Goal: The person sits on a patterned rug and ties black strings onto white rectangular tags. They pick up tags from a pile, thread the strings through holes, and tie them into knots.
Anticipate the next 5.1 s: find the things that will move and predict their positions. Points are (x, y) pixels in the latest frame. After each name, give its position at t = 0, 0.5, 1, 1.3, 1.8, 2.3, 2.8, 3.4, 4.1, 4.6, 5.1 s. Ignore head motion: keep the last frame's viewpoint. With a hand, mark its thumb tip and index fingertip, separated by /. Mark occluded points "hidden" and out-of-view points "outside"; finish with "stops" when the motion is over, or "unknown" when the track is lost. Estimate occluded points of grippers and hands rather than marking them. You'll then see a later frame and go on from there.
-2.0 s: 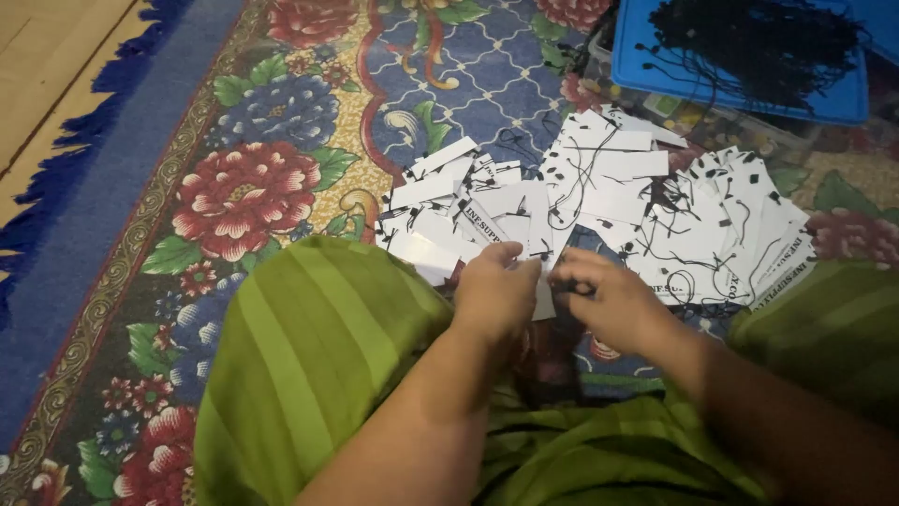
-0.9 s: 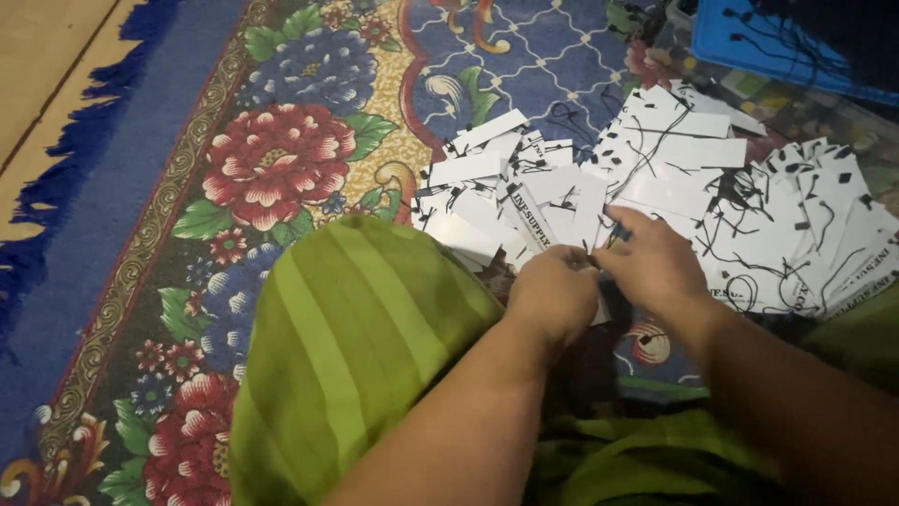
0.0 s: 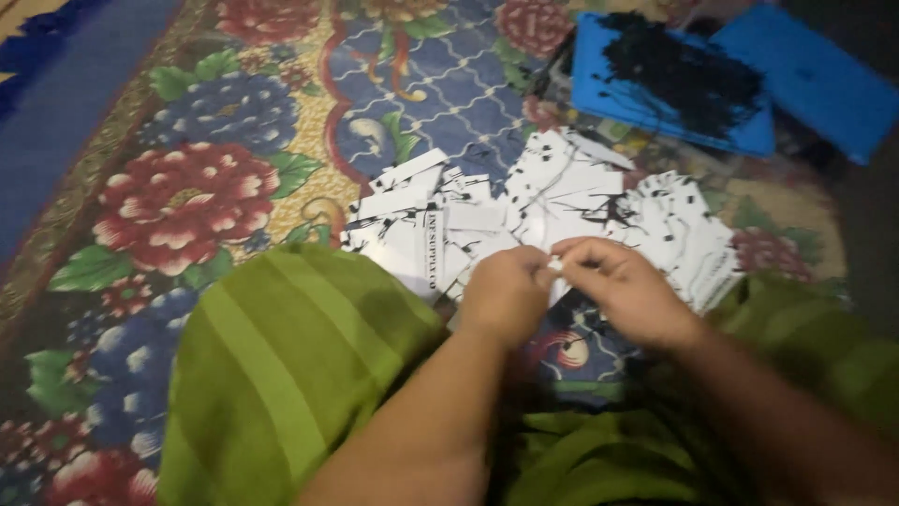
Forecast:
white tag with black string: (553, 284) (540, 312) (557, 318) (561, 322) (556, 343) (551, 322) (566, 317) (553, 335) (561, 296) (557, 338) (546, 320)
left hand: (548, 267)/(552, 265) (548, 266)/(551, 273) (581, 285)/(578, 283) (587, 283)/(582, 283) (608, 323)/(591, 319) (561, 281)/(561, 290) (568, 315)/(562, 308) (561, 314)/(554, 311) (579, 305)/(556, 267) (583, 308)/(563, 308) (553, 295)/(538, 295)
right hand: (563, 265)/(559, 269) (564, 280)/(558, 279) (578, 286)/(576, 294) (578, 289)/(574, 298) (580, 318)/(580, 326) (577, 284)/(582, 301) (568, 307)/(564, 310) (568, 297)/(566, 304) (585, 291)/(584, 297) (585, 305)/(571, 304) (582, 305)/(575, 311)

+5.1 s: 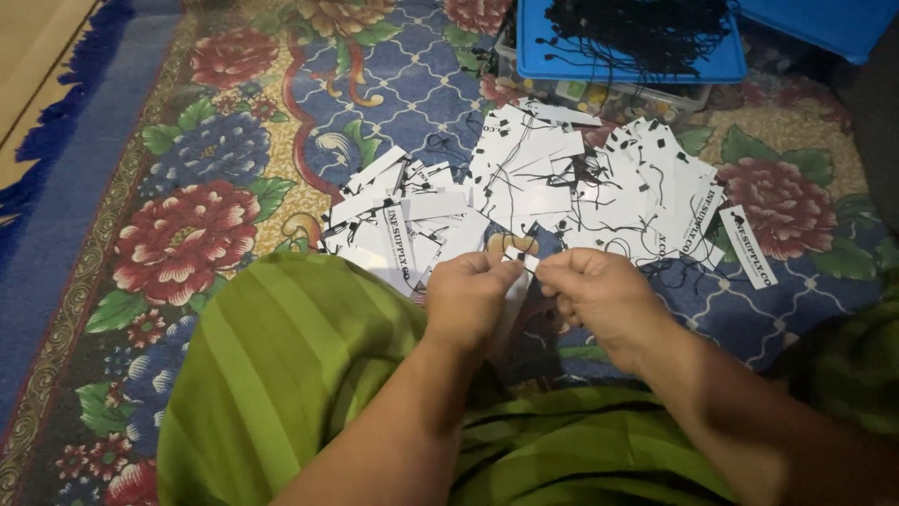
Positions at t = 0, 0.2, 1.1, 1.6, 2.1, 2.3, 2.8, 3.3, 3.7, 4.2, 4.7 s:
white tag with black string: (514, 292) (514, 281) (547, 304) (558, 303) (506, 290) (507, 289) (438, 210) hidden hidden hidden hidden
white printed tag with black string: hidden hidden hidden hidden hidden hidden (607, 260) (606, 276) (576, 305) (563, 301) (563, 297)
left hand: (519, 266)/(511, 270) (512, 266)/(504, 262) (557, 326)/(545, 308) (561, 300)/(548, 300) (516, 266)/(508, 277) (511, 272)/(508, 270) (478, 247)/(443, 218) (519, 277)/(529, 256) (550, 297)/(552, 301) (522, 275)/(532, 296) (519, 267)/(527, 283)
right hand: (539, 271)/(536, 278) (538, 276)/(537, 280) (547, 308)/(557, 309) (559, 289)/(560, 291) (515, 286)/(517, 286) (547, 282)/(537, 274) (597, 267)/(598, 247) (586, 269)/(587, 281) (542, 265)/(536, 270) (549, 273)/(532, 283) (572, 293)/(572, 303)

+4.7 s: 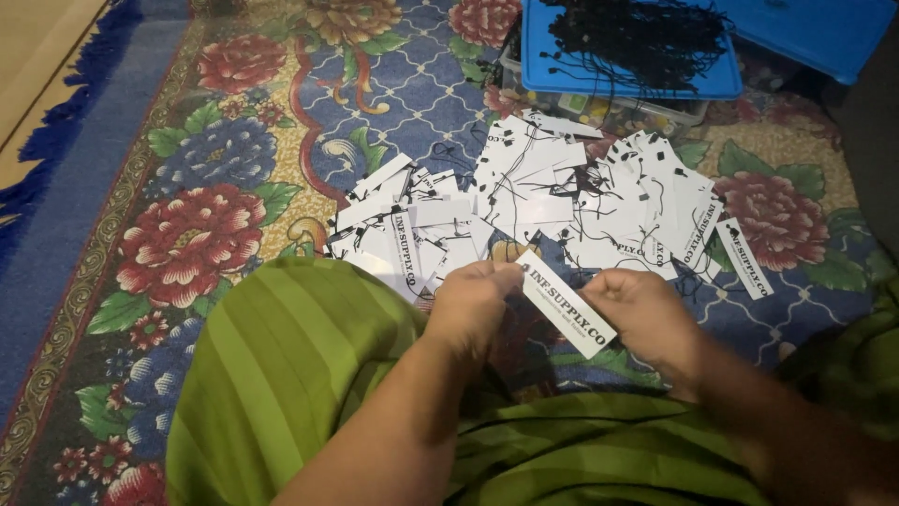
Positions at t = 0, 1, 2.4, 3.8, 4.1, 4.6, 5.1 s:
white printed tag with black string: (566, 302) (575, 297) (551, 313) (562, 315) (551, 295) (561, 321) (544, 294)
left hand: (524, 272)/(531, 288) (542, 276)/(552, 294) (518, 272)/(515, 274) (532, 281)/(533, 294) (551, 286)/(558, 310) (536, 288)/(528, 305) (536, 285)/(527, 304)
right hand: (575, 298)/(575, 309) (569, 274)/(565, 280) (542, 285)/(535, 287) (548, 284)/(551, 288) (537, 297)/(535, 292) (549, 293)/(549, 283) (545, 285)/(543, 286)

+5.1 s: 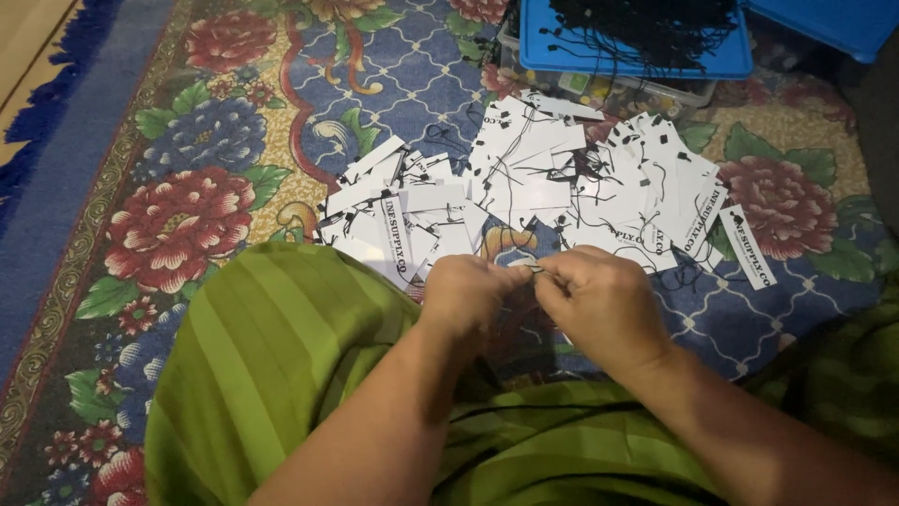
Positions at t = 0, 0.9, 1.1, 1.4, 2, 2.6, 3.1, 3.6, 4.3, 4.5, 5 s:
white printed tag with black string: (539, 281) (522, 268) (525, 274) (534, 304) (523, 287) (533, 280) (514, 291) (523, 287) (512, 307) (519, 303) (535, 283)
left hand: (532, 272)/(522, 291) (522, 267)/(518, 283) (528, 273)/(528, 280) (550, 279)/(549, 294) (524, 258)/(519, 226) (544, 245)/(564, 269) (527, 243)/(528, 250) (530, 261)/(529, 258) (526, 256)/(526, 261) (531, 255)/(532, 254) (538, 267)/(539, 258)
right hand: (540, 272)/(538, 273) (549, 277)/(529, 250) (541, 287)/(519, 248) (556, 281)/(536, 276) (564, 241)/(561, 239) (537, 274)/(538, 267) (560, 244)/(560, 249) (535, 264)/(539, 266) (535, 275)/(535, 284) (541, 278)/(539, 285) (544, 272)/(548, 274)

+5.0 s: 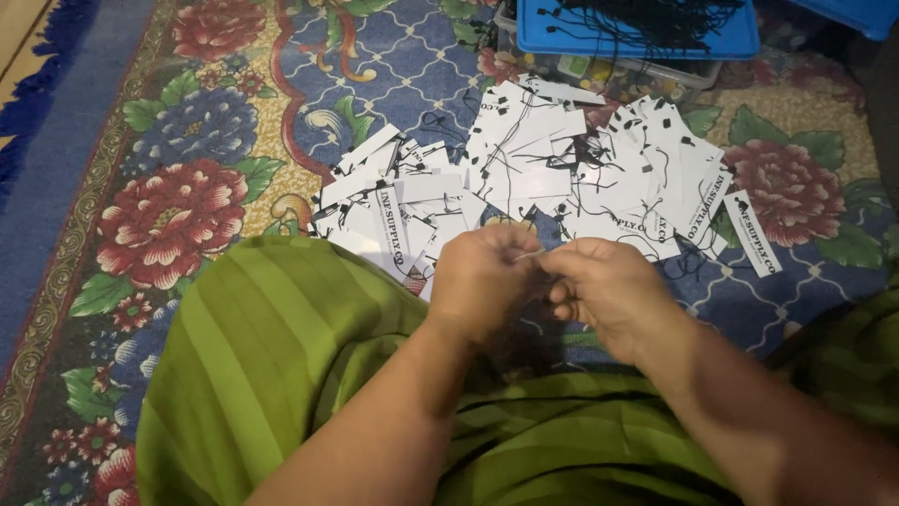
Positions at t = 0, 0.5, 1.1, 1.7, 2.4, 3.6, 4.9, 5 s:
white printed tag with black string: (532, 274) (531, 271) (550, 259) (561, 275) (572, 298) (439, 198) (450, 206) (450, 206)
white printed tag with black string: hidden hidden hidden hidden hidden (615, 261) (570, 297) (574, 304)
left hand: (535, 258)/(537, 249) (528, 260)/(530, 252) (535, 257)/(534, 251) (523, 258)/(522, 254) (526, 257)/(527, 261) (473, 229)/(436, 210) (521, 265)/(528, 260) (520, 263)/(529, 259)
right hand: (542, 263)/(546, 265) (543, 267)/(546, 270) (537, 255)/(527, 246) (555, 260)/(543, 257) (550, 260)/(534, 254) (611, 264)/(604, 240) (550, 233)/(531, 227) (538, 249)/(522, 244)

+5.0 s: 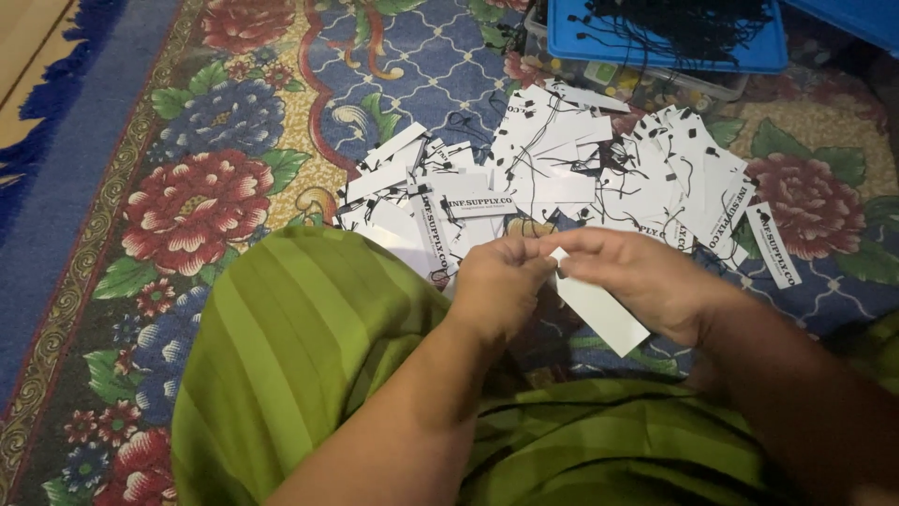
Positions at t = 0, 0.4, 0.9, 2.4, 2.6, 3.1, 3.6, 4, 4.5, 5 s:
white printed tag with black string: (600, 304) (576, 301) (566, 283) (542, 253) (540, 247) (560, 281) (549, 269) (544, 247) (552, 258) (543, 269)
left hand: (548, 261)/(555, 258) (550, 256)/(554, 252) (586, 248)/(582, 241) (563, 252)/(540, 232) (555, 253)/(531, 227) (576, 252)/(573, 249) (551, 225)/(566, 233) (574, 252)/(550, 241) (553, 240)/(557, 244) (565, 251)/(550, 237)
right hand: (566, 248)/(548, 243) (574, 262)/(570, 271) (580, 241)/(564, 237) (571, 251)/(567, 257) (565, 249)/(561, 252) (573, 248)/(574, 250) (578, 231)/(577, 240) (579, 235)/(572, 236) (574, 235)/(571, 242) (567, 243)/(573, 257)

